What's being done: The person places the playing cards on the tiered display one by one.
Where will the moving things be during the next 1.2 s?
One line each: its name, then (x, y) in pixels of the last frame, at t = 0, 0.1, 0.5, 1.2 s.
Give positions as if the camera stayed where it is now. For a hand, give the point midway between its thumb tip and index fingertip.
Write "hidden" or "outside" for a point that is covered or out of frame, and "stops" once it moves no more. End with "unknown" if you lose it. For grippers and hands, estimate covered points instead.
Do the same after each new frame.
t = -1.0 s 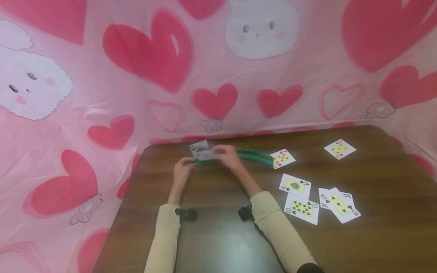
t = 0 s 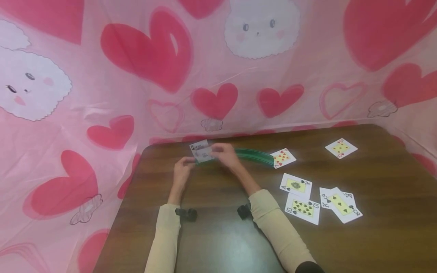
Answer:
right hand: (209, 150) (208, 150) (208, 152) (221, 146)

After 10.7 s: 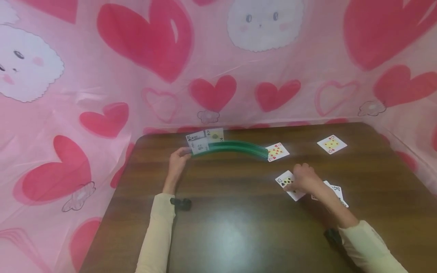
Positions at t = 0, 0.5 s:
ten of spades card: (290, 185) (297, 172)
right hand: (291, 183) (299, 169)

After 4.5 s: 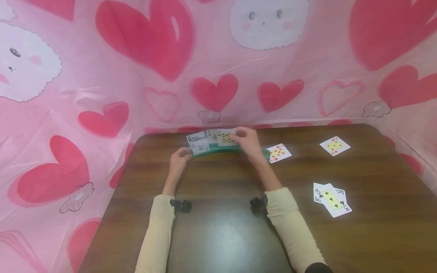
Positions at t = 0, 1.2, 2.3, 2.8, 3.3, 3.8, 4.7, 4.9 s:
ten of spades card: (227, 137) (218, 143) stops
right hand: (230, 134) (224, 140) (224, 140) (224, 140) (223, 141) (223, 141) (229, 138) (239, 137)

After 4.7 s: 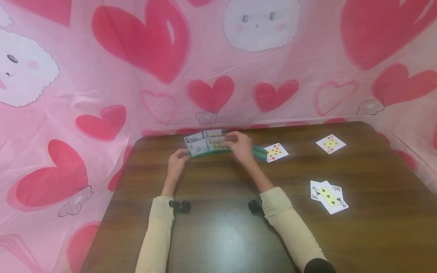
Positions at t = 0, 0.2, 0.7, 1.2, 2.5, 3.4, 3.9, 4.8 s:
three of clubs card: (328, 197) (328, 197) (328, 197) (328, 197) (332, 203) (325, 176) (321, 148) (291, 133)
king of clubs card: (317, 191) (317, 191) (317, 191) (317, 191) (326, 200) (317, 181) stops
right hand: (226, 139) (236, 137) (268, 149) (300, 171) (326, 193) (327, 167) (330, 141) (296, 126)

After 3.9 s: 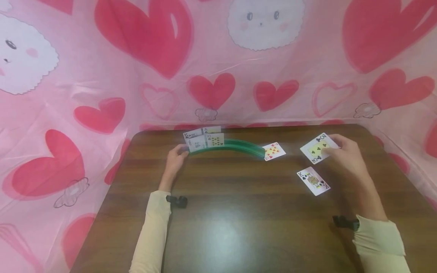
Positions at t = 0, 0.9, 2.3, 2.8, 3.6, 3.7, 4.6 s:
three of clubs card: (319, 149) (291, 133) (267, 121) (259, 119) (240, 127) (238, 127) (234, 132)
right hand: (327, 142) (295, 126) (269, 117) (261, 114) (243, 124) (241, 126) (237, 130)

